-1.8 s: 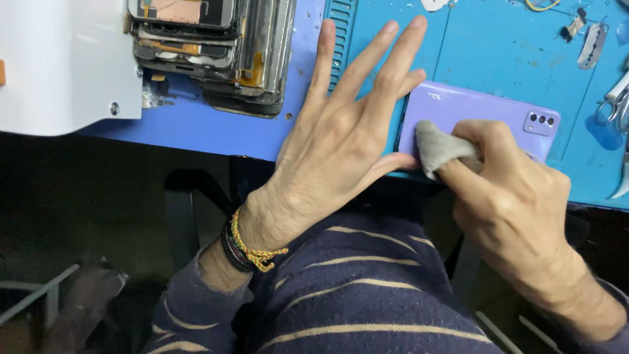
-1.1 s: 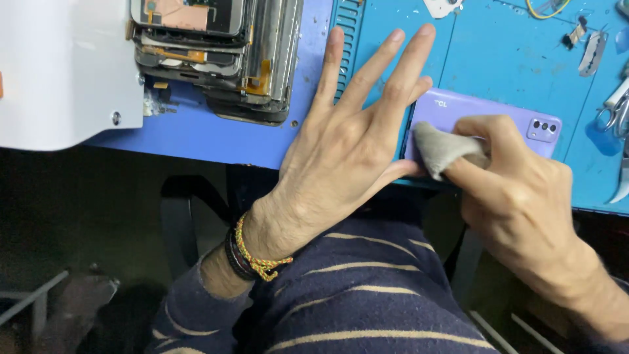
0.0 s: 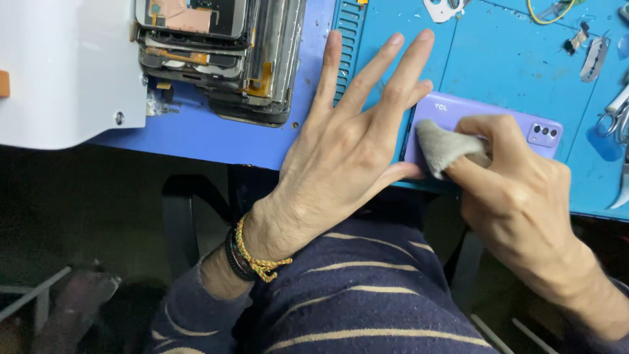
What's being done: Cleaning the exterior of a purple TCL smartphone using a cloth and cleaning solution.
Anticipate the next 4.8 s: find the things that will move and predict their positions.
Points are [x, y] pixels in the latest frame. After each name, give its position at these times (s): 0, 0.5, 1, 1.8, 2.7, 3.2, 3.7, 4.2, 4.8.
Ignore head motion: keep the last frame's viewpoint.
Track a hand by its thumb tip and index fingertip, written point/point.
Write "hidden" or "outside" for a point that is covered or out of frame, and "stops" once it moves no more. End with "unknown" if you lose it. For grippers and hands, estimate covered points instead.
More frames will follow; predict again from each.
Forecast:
grey cleaning cloth: [444, 148] [452, 150] [456, 148] [446, 130] [458, 142] [450, 154] [452, 143] [445, 132] [440, 160]
left hand: [416, 181]/[422, 79] [419, 181]/[423, 80] [416, 180]/[424, 77] [416, 180]/[422, 77] [438, 171]/[467, 28] [419, 180]/[433, 69] [418, 184]/[432, 73] [417, 184]/[431, 78] [416, 187]/[426, 73]
right hand: [468, 167]/[444, 154] [477, 167]/[443, 144] [485, 165]/[445, 136] [484, 166]/[448, 142] [482, 175]/[466, 147] [475, 178]/[444, 149] [476, 172]/[452, 149] [475, 173]/[448, 142] [469, 180]/[445, 160]

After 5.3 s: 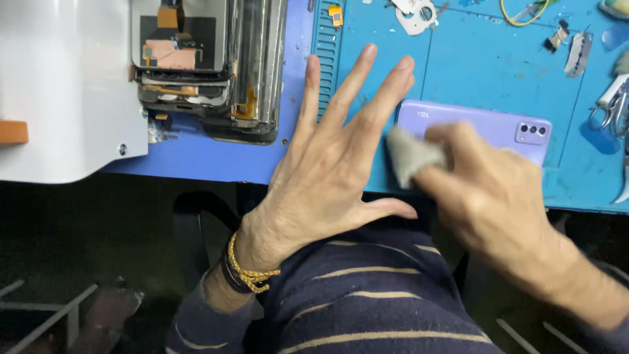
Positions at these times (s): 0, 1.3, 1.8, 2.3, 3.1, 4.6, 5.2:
purple TCL smartphone: [472, 146] [472, 146] [482, 153] [508, 127] [484, 126] [503, 141] [495, 133]
grey cleaning cloth: [411, 155] [545, 208] [605, 169] [606, 142] [509, 139] [564, 157] [459, 141]
left hand: [411, 215]/[405, 75] [422, 145]/[434, 108] [478, 185]/[493, 82] [487, 155]/[533, 77] [471, 155]/[502, 79] [460, 159]/[468, 99] [443, 144]/[453, 62]
right hand: [438, 174]/[426, 159] [553, 231]/[551, 200] [616, 186]/[609, 143] [626, 166]/outside [536, 143]/[539, 136] [575, 167]/[580, 171] [478, 150]/[475, 137]

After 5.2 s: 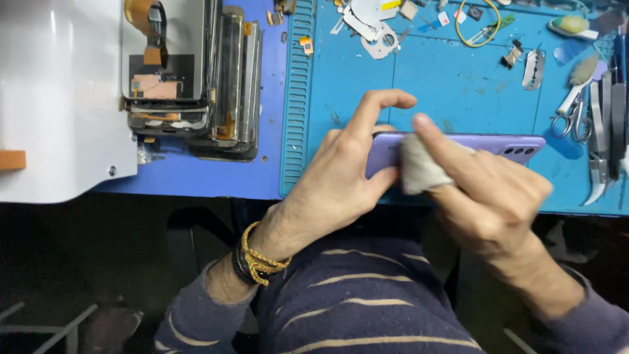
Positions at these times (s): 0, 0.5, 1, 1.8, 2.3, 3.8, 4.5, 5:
grey cleaning cloth: [421, 166] [440, 166] [440, 156] [434, 156] [429, 155] [399, 160] [422, 155] [413, 156]
left hand: [406, 170]/[404, 100] [407, 172]/[401, 130] [402, 163]/[396, 128] [402, 163]/[394, 127] [404, 160]/[394, 127] [404, 154]/[393, 123] [410, 158]/[395, 121] [410, 157]/[399, 125]
right hand: [438, 173]/[435, 162] [443, 168]/[443, 162] [444, 163]/[441, 160] [433, 164]/[433, 157] [434, 165]/[432, 159] [416, 160]/[411, 152] [433, 165]/[443, 170] [435, 172]/[438, 168]

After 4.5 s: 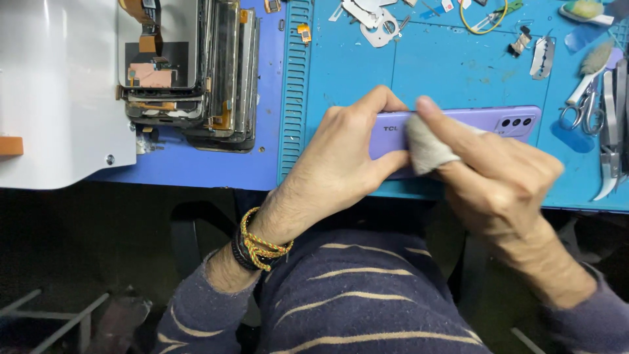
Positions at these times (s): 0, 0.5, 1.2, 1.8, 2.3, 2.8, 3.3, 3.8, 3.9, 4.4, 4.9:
purple TCL smartphone: [454, 143] [463, 145] [476, 134] [479, 138] [473, 142] [471, 146] [474, 143] [471, 144] [465, 144] [464, 150] [464, 149]
grey cleaning cloth: [428, 146] [417, 147] [449, 146] [424, 155] [436, 153] [530, 154] [472, 160] [430, 175] [479, 161] [528, 168] [484, 166]
left hand: [415, 148]/[400, 112] [414, 148]/[404, 114] [431, 153]/[417, 121] [429, 154]/[416, 128] [425, 155]/[409, 131] [431, 163]/[412, 135] [423, 165]/[418, 139] [414, 159]/[416, 137] [419, 165]/[411, 140] [423, 171]/[414, 150] [423, 170]/[412, 149]
right hand: [439, 156]/[449, 161] [440, 163]/[443, 158] [458, 174]/[459, 161] [472, 174]/[467, 153] [453, 178]/[454, 169] [535, 158]/[527, 140] [467, 154]/[463, 142] [436, 170]/[438, 161] [450, 154]/[455, 143] [499, 160]/[501, 141] [470, 159]/[460, 145]

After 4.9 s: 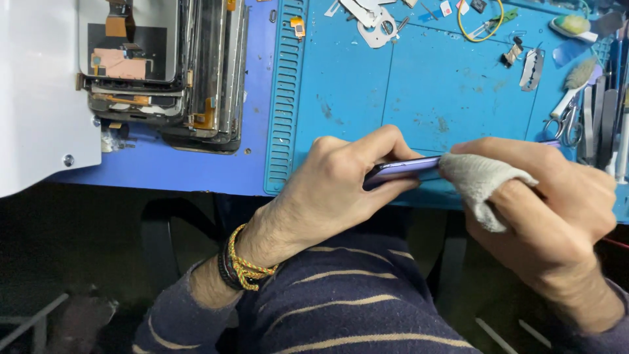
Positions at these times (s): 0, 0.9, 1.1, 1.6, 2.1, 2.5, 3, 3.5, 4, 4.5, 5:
grey cleaning cloth: [482, 183] [469, 185] [455, 182] [407, 188] [539, 171] [507, 175] [504, 169] [523, 166] [555, 155] [589, 146] [614, 143]
left hand: [418, 183]/[407, 161] [407, 183]/[398, 160] [406, 181]/[397, 160] [400, 179]/[396, 156] [416, 185]/[403, 161] [418, 178]/[405, 157] [422, 175]/[409, 152] stops
right hand: [466, 173]/[459, 160] [440, 160]/[431, 158] [429, 178]/[424, 169] [419, 172]/[420, 167] [491, 153]/[484, 147] [494, 150]/[503, 144] [505, 156]/[518, 149] [535, 153]/[550, 148] [562, 143]/[567, 139] [577, 137]/[583, 127] [561, 133]/[578, 129]

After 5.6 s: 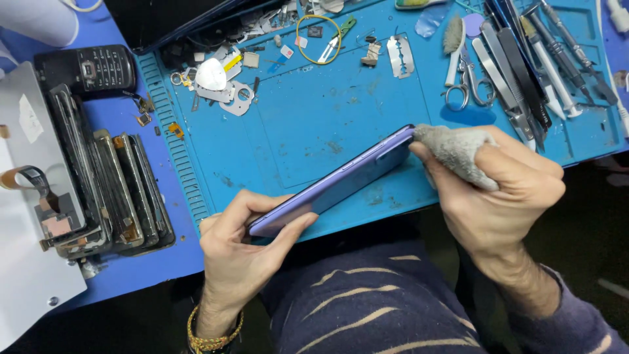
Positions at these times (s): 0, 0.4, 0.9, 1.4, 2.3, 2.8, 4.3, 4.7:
purple TCL smartphone: [335, 184] [333, 183] [295, 195] [276, 167] [281, 179] [281, 172] [214, 210] [202, 210]
grey cleaning cloth: [456, 150] [438, 138] [326, 161] [252, 197] [263, 202] [255, 213] [245, 187] [238, 210]
left hand: [306, 211]/[283, 201] [308, 215]/[291, 190] [195, 200]/[332, 132] [204, 187]/[313, 114] [178, 174]/[326, 111] [182, 176]/[322, 120] [175, 194]/[184, 171] [158, 199]/[164, 169]
right hand: [412, 138]/[425, 124] [404, 159]/[422, 127] [294, 186]/[285, 157] [284, 195]/[298, 181] [291, 191]/[306, 177] [287, 188]/[280, 165] [279, 204]/[280, 194] [270, 224]/[263, 205]

